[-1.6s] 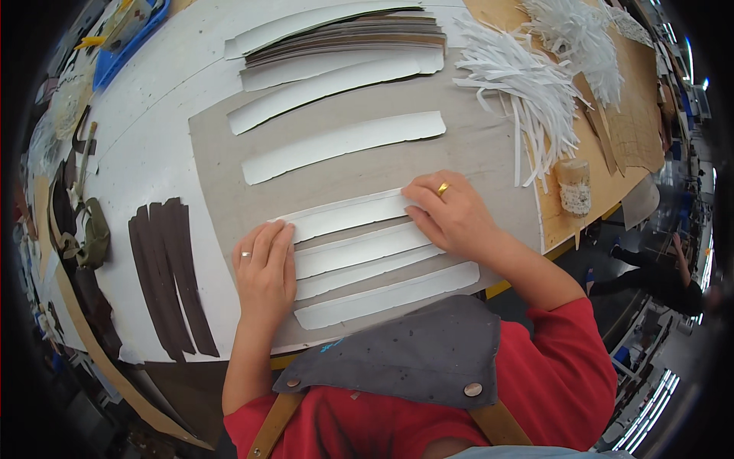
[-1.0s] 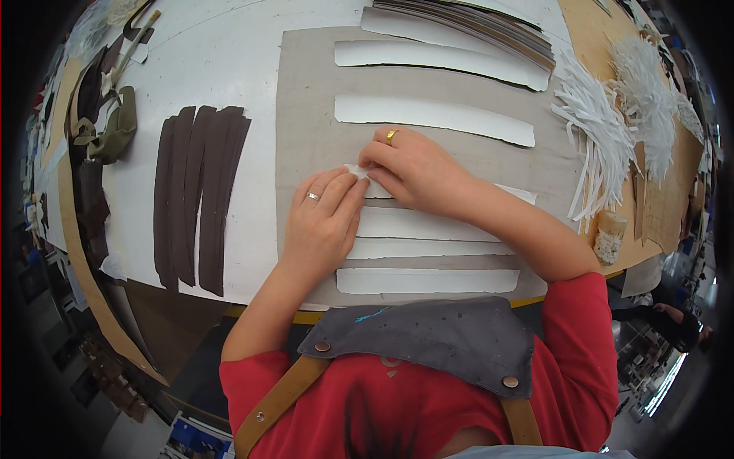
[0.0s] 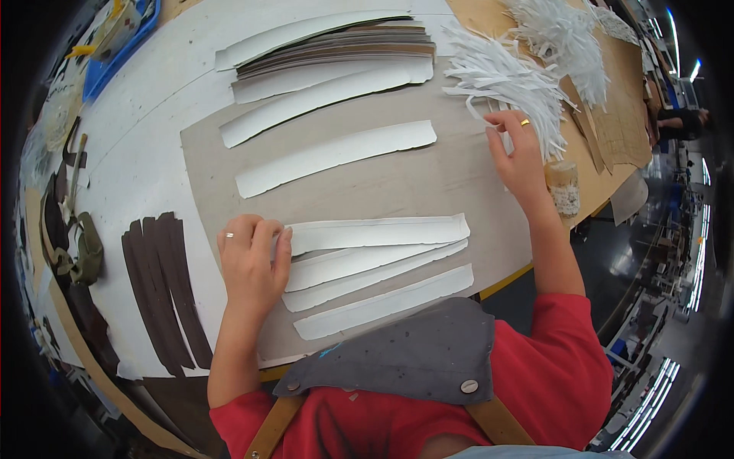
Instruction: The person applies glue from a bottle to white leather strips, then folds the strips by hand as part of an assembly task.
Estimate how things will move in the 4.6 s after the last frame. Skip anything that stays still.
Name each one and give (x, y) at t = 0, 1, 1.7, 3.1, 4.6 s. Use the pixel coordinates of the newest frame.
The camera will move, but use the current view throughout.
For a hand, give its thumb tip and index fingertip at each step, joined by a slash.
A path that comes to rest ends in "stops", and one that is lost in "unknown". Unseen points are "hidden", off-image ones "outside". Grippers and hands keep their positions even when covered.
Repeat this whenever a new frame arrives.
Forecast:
thin white tape strip: (482, 116) (496, 142) (380, 203) (348, 180) (336, 181)
white leather strip: (336, 151) (339, 169) (326, 192) (334, 194) (340, 192)
left hand: (284, 234)/(278, 229) (319, 224)/(314, 191) (332, 226)/(338, 220) (289, 197)/(288, 187) (334, 223)/(337, 204)
right hand: (485, 137)/(485, 122) (498, 151)/(490, 140) (384, 205)/(375, 192) (366, 182)/(371, 181) (370, 201)/(354, 172)

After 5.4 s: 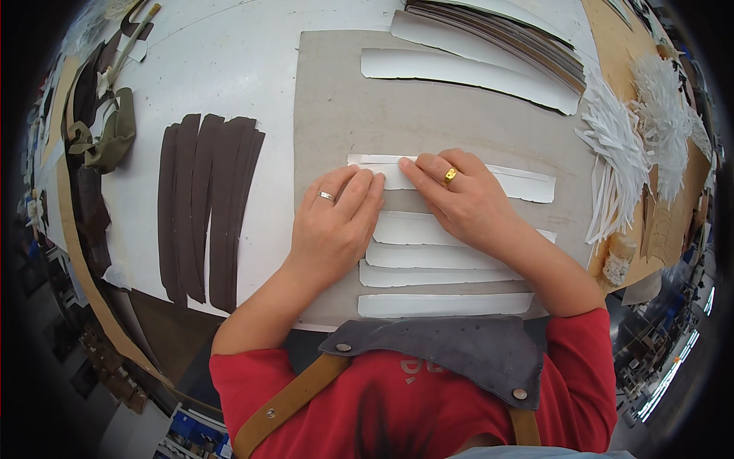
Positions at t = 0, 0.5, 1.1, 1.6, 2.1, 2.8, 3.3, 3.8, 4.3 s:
thin white tape strip: (442, 162) (445, 161) (462, 160) hidden hidden hidden hidden hidden hidden
white leather strip: (447, 176) (439, 173) (461, 170) (450, 194) (450, 286) (227, 222) (218, 212) hidden hidden
white leather strip: (434, 228) (434, 228) (434, 228) (445, 215) (449, 296) hidden hidden hidden hidden
bunch of white leather strips: (443, 277) (443, 277) (443, 277) (455, 263) (450, 312) (225, 239) (214, 214) stops
white leather strip: (476, 71) (476, 71) (476, 71) (476, 71) (476, 71) (476, 71) (476, 71) (454, 98) (444, 244)
white leather strip: hidden hidden hidden hidden hidden hidden hidden (452, 71) (457, 214)
white leather strip: hidden hidden hidden hidden hidden hidden hidden (459, 53) (452, 187)
white leather strip: hidden hidden hidden hidden hidden hidden hidden (470, 47) (483, 151)
white leather strip: hidden hidden hidden hidden hidden hidden hidden (480, 41) (499, 97)
left hand: (371, 201)/(380, 177) (367, 192)/(373, 173) (428, 194)/(435, 142) (432, 252)/(418, 177) (406, 313)/(430, 293) (216, 278)/(216, 261) (195, 274)/(183, 262) (401, 240)/(402, 217) (440, 271)/(453, 234)
right hand: (429, 192)/(409, 163) (448, 187)/(435, 160) (454, 188)/(459, 132) (464, 228)/(465, 168) (472, 309)/(467, 286) (274, 166)/(255, 145) (409, 45)/(403, 34) (469, 98)/(468, 62) (474, 223)/(466, 186)

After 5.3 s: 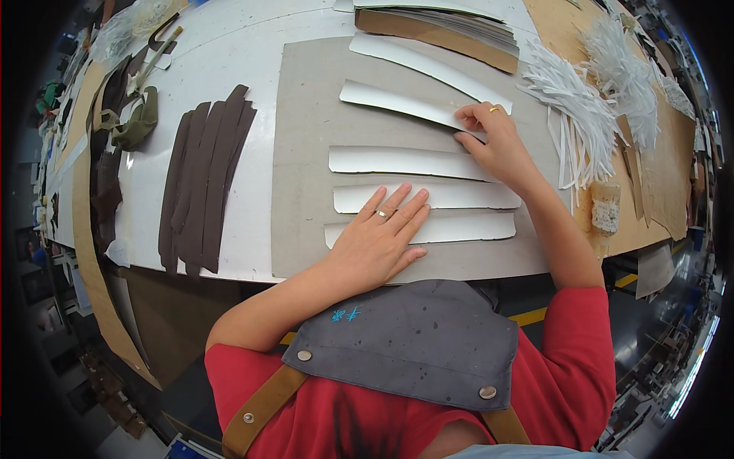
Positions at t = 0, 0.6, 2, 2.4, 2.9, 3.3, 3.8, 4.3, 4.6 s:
glue squeeze bottle: (604, 208) (604, 208) (604, 208) (604, 208) (604, 208) (604, 208) (607, 207) (437, 3) (368, 7)
white leather strip: (419, 107) (417, 130) (426, 126) stops
white leather strip: (436, 67) (431, 69) (422, 93) (425, 91) (425, 91) (425, 91) (425, 91) (428, 93) (422, 92)
brown cardboard strip: (438, 36) (438, 36) (425, 36) (431, 41) (629, 69) (634, 164) (626, 164) stops
left hand: (420, 252)/(424, 206) (413, 176)/(407, 136) (404, 123)/(398, 94) unknown
right hand: (461, 134)/(461, 117) (470, 91)/(472, 76) (463, 60)/(465, 48) (462, 60)/(464, 53) (625, 101)/(629, 93) (624, 196)/(627, 195) (612, 204)/(614, 195) (457, 23)/(449, 13) (368, 36)/(373, 14)

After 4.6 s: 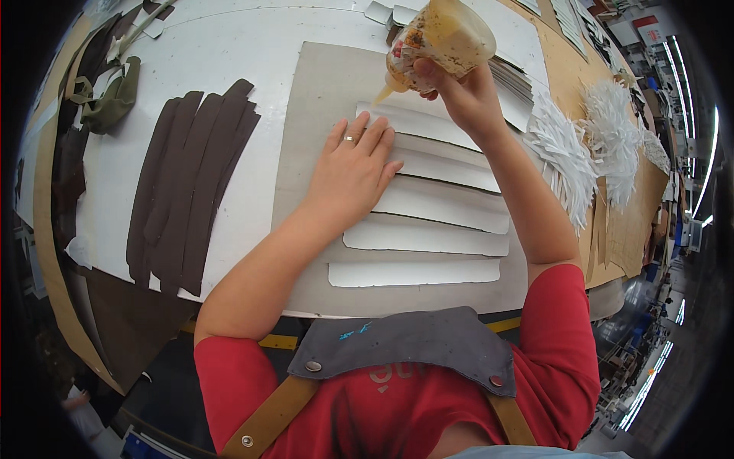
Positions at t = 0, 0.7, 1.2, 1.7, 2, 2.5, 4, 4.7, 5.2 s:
glue squeeze bottle: (439, 44) (428, 49) (497, 76) (560, 117) (581, 132) (562, 107) (569, 161) (556, 163) (421, 143)
right hand: (413, 65)/(417, 38) (405, 74)/(408, 43) (463, 91)/(472, 63) (519, 123)/(534, 99) (560, 129)/(564, 116) (565, 112)/(532, 82) (517, 164)/(539, 134) (521, 161)/(509, 125) (375, 185)/(395, 117)

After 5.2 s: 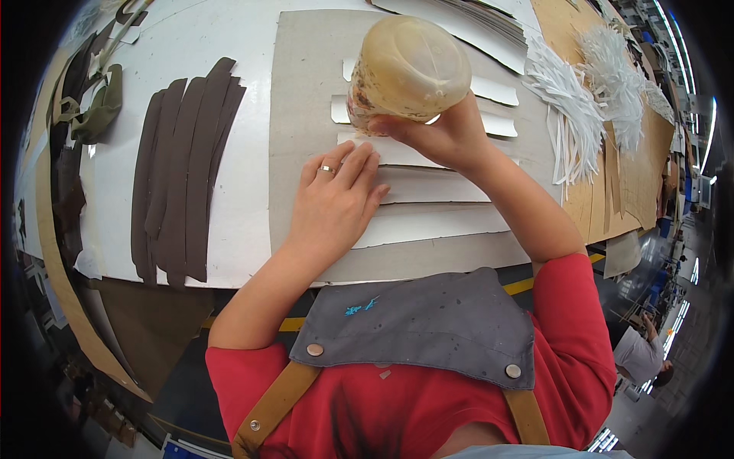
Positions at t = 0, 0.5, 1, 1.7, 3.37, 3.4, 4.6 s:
glue squeeze bottle: (407, 75) (504, 104) (567, 140) (568, 109) (453, 114) (447, 114) (535, 152)
left hand: (375, 186)/(370, 156) (370, 186)/(368, 156) (362, 185)/(363, 154) (364, 179)/(364, 147) (376, 227)/(375, 197) (378, 229)/(376, 198) (369, 229)/(370, 200)
right hand: (370, 137)/(381, 65) (462, 145)/(482, 89) (534, 155)/(555, 124) (544, 116)/(555, 92) (413, 162)/(415, 98) (407, 165)/(409, 100) (491, 183)/(519, 133)

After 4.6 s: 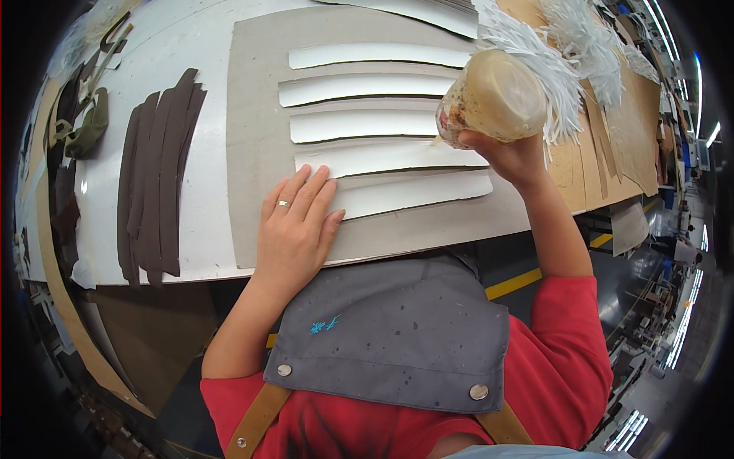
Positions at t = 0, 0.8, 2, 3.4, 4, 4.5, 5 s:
glue squeeze bottle: (491, 101) (571, 108) (429, 133) (577, 164) (586, 171) stops
white leather strip: (401, 194) (401, 194) (381, 197) (404, 192) (394, 200) (404, 202) (414, 195)
left hand: (332, 212)/(329, 182) (332, 206)/(326, 177) (353, 247)/(351, 219) (353, 239)/(360, 210) (441, 232)/(455, 199) (439, 232)/(450, 205) (425, 219)/(445, 197)
right hand: (450, 142)/(470, 85) (600, 107)/(555, 88) (385, 201)/(388, 134) (564, 163)/(571, 148) (482, 195)/(473, 187) (530, 208)/(522, 194) (528, 109)/(521, 102)

